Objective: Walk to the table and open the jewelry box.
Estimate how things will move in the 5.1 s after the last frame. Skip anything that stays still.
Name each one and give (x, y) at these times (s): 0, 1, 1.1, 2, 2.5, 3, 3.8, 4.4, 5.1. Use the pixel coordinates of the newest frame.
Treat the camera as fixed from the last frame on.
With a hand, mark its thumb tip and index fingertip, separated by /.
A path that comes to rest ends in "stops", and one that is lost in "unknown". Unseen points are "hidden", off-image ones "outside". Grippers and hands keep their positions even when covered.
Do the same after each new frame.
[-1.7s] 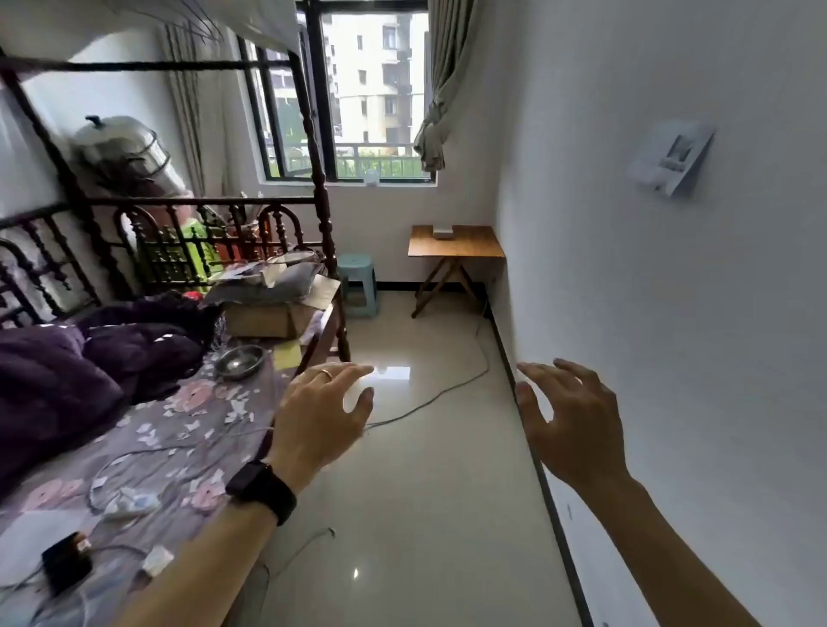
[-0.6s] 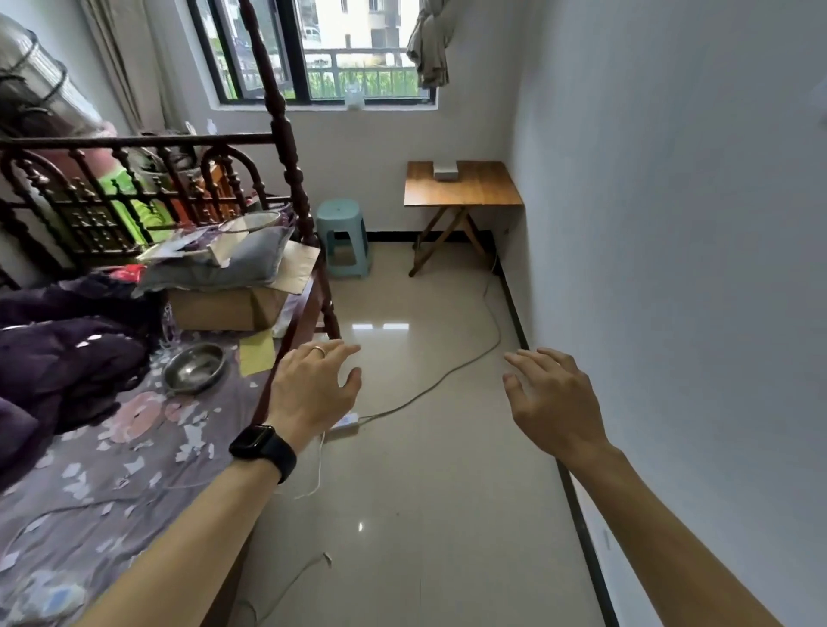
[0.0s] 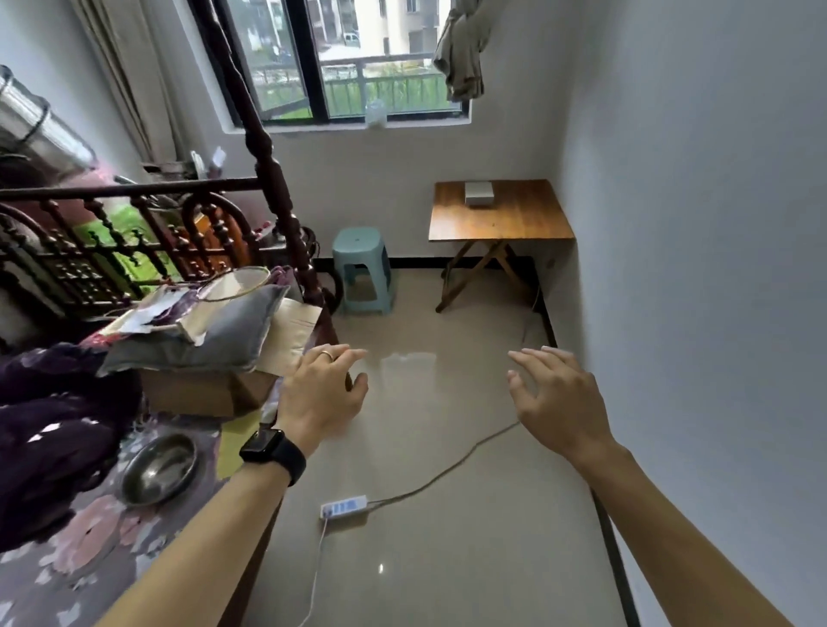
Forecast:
gray jewelry box: (479, 193) (479, 193) (479, 193) (479, 193) (479, 193) (479, 193) (479, 193) (460, 197) (453, 196)
left hand: (363, 373)/(362, 350) (386, 199)/(386, 191) (385, 190)/(383, 183) (372, 149)/(373, 149) (399, 146)/(403, 145) (432, 154)/(437, 157) (467, 185)/(476, 183) (451, 190)/(461, 189) (443, 194)/(453, 187)
right hand: (515, 377)/(513, 358) (446, 194)/(448, 191) (444, 186)/(445, 183) (421, 147)/(424, 147) (436, 149)/(440, 152) (449, 161)/(454, 165) (460, 193)/(473, 192) (446, 200)/(457, 198) (441, 199)/(452, 198)

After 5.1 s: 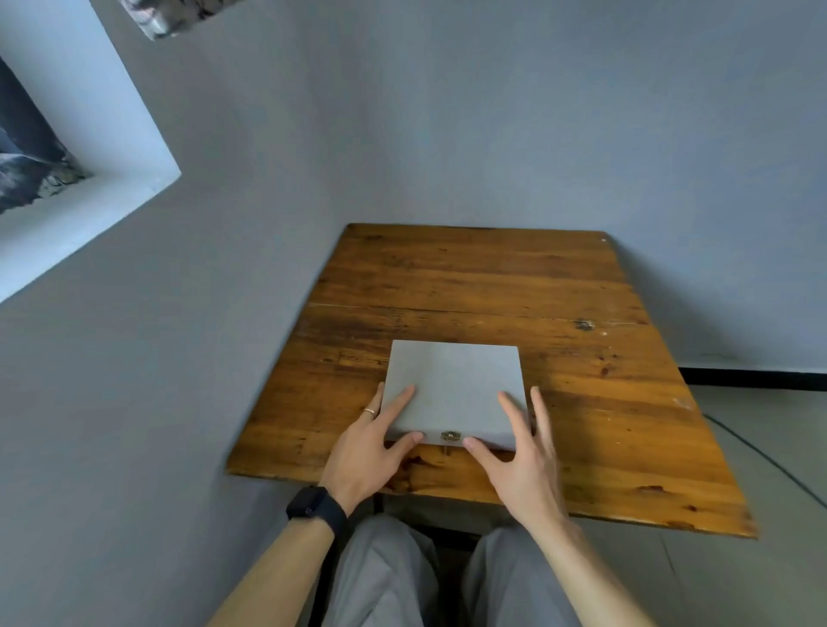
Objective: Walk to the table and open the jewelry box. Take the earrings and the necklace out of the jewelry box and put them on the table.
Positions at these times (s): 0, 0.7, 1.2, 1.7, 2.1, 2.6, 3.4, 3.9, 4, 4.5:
gray jewelry box: (455, 392) (465, 356) (465, 328) (467, 321) (466, 322) (457, 323) (456, 327) (462, 323) stops
left hand: (420, 431)/(409, 380) (433, 337)/(414, 316) (421, 256)/(413, 258) (416, 258)/(409, 249) (414, 267)/(408, 255) (407, 279)/(400, 255) (414, 274)/(409, 259) (410, 271)/(404, 253) (415, 262)/(417, 250) (449, 336)/(447, 352)
right hand: (466, 442)/(501, 392) (485, 391)/(523, 360) (501, 385)/(523, 364) (505, 385)/(527, 360) (504, 387)/(525, 361) (453, 289)/(458, 273) (434, 254)/(436, 261) (448, 234)/(444, 237) (451, 245)/(449, 244) (458, 348)/(456, 344)

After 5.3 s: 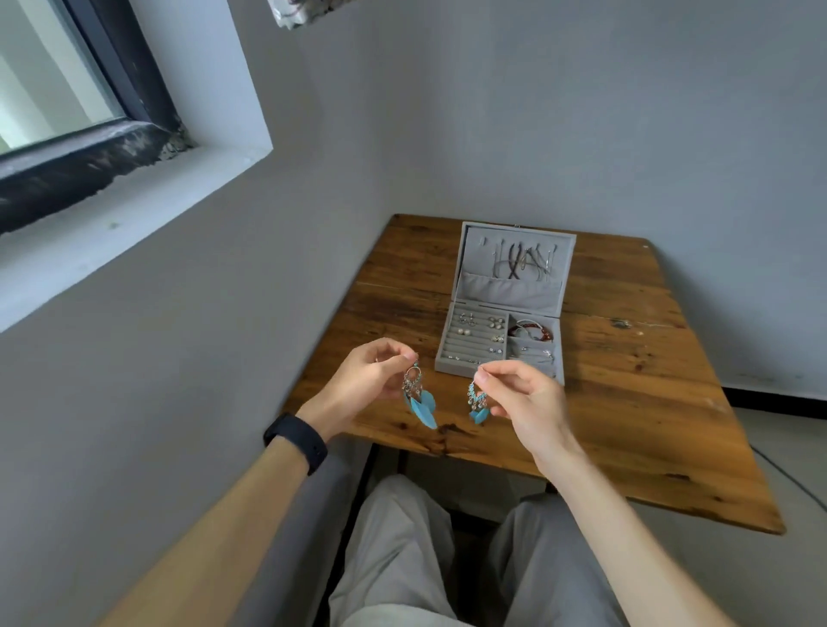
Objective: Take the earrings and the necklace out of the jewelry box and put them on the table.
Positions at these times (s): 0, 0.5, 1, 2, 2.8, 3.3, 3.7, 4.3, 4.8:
turquoise feather earring: (417, 397) (305, 461) (308, 407) (327, 388) (342, 394) (355, 409) stops
turquoise feather earring: (478, 402) (359, 472) (354, 419) (363, 402) (366, 403) (379, 404) stops
left hand: (414, 354)/(417, 360) (343, 410)/(345, 411) (352, 377)/(355, 377) (347, 384)/(348, 371) (347, 386)/(346, 372) (376, 366)/(378, 348) (446, 295)/(445, 272) (467, 262)/(457, 232) (463, 266)/(456, 233)
right hand: (480, 373)/(480, 367) (368, 430)/(371, 424) (364, 383)/(367, 382) (377, 394)/(385, 381) (380, 390)/(386, 381) (431, 385)/(427, 369) (506, 313)/(504, 301) (491, 249)/(500, 254) (501, 234)/(500, 240)

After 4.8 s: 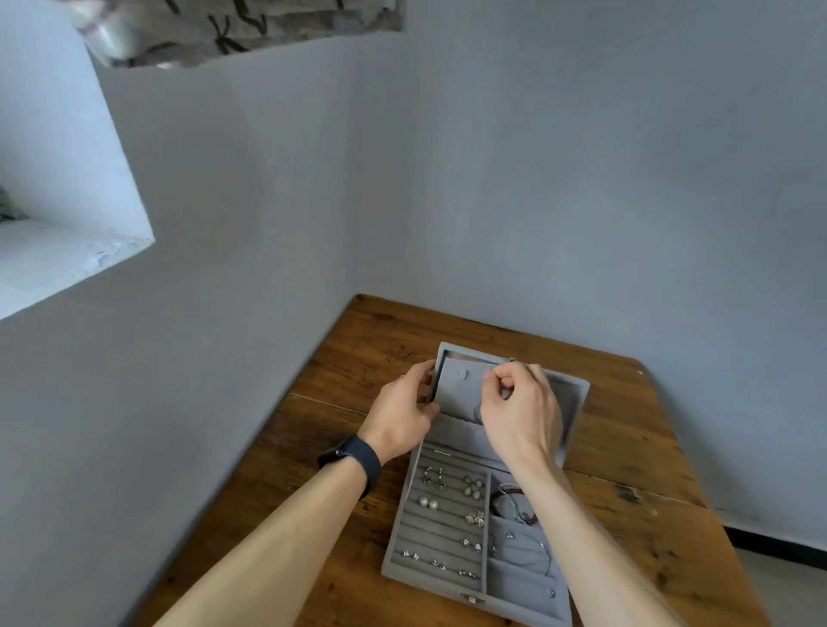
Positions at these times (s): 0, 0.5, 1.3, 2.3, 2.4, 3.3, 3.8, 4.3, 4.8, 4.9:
silver chain necklace with pendant: (481, 403) (519, 355) (586, 580) outside outside outside outside outside outside outside
left hand: (437, 403)/(432, 355) (443, 397)/(431, 347) (580, 595)/(579, 596) outside outside outside outside outside outside outside
right hand: (494, 373)/(491, 380) (534, 324)/(536, 334) (615, 576)/(615, 590) outside outside outside outside outside outside outside

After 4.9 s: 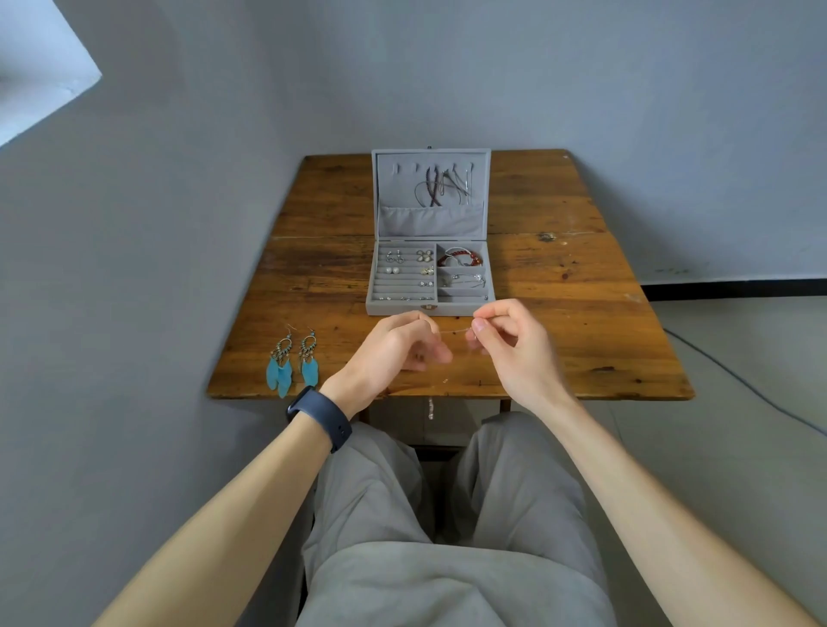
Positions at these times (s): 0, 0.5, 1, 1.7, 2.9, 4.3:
silver chain necklace with pendant: (447, 358) (440, 378) (503, 309) (617, 321) (586, 324) hidden
left hand: (435, 334)/(440, 347) (468, 294)/(465, 319) (482, 267)/(487, 265) (588, 276)/(590, 284) (561, 286)/(559, 283) (424, 296)/(429, 273)
right hand: (477, 324)/(476, 317) (474, 326)/(457, 326) (507, 343)/(495, 349) (605, 379)/(606, 368) (585, 375)/(594, 377) (479, 292)/(471, 281)

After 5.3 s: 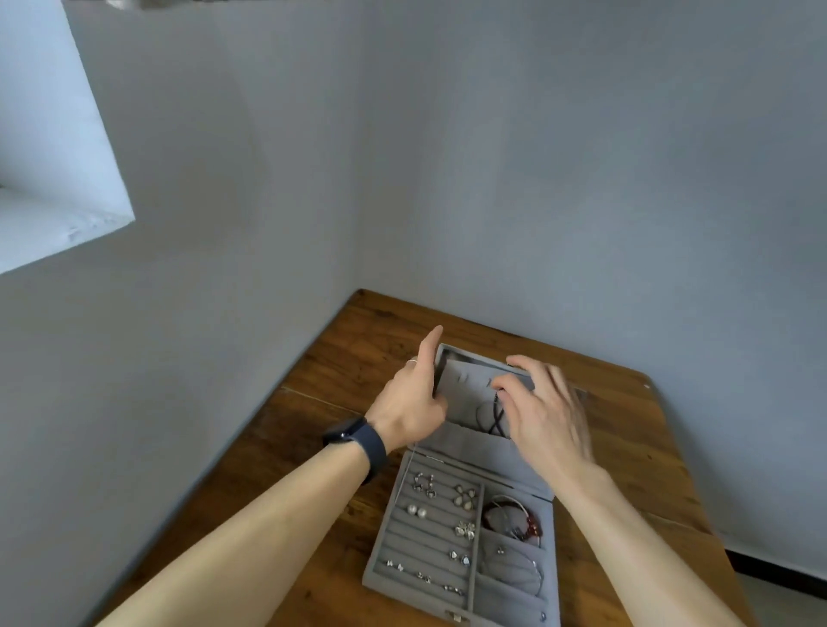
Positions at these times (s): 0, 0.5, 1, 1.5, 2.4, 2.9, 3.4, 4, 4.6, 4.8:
gray jewelry box: (467, 481) (470, 490) (486, 488) stops
dark red cord necklace: (498, 414) (508, 401) (567, 373) (654, 622) outside outside outside outside outside outside
left hand: (444, 395)/(438, 320) (435, 395)/(438, 327) (549, 385)/(548, 313) (660, 501)/(649, 457) (539, 613)/outside outside outside (703, 608)/(680, 608) (694, 585)/(673, 574) (687, 580)/(668, 569)
right hand: (508, 401)/(500, 388) (526, 365)/(526, 363) (619, 299)/(618, 296) (724, 449)/(713, 435) outside outside outside outside outside outside

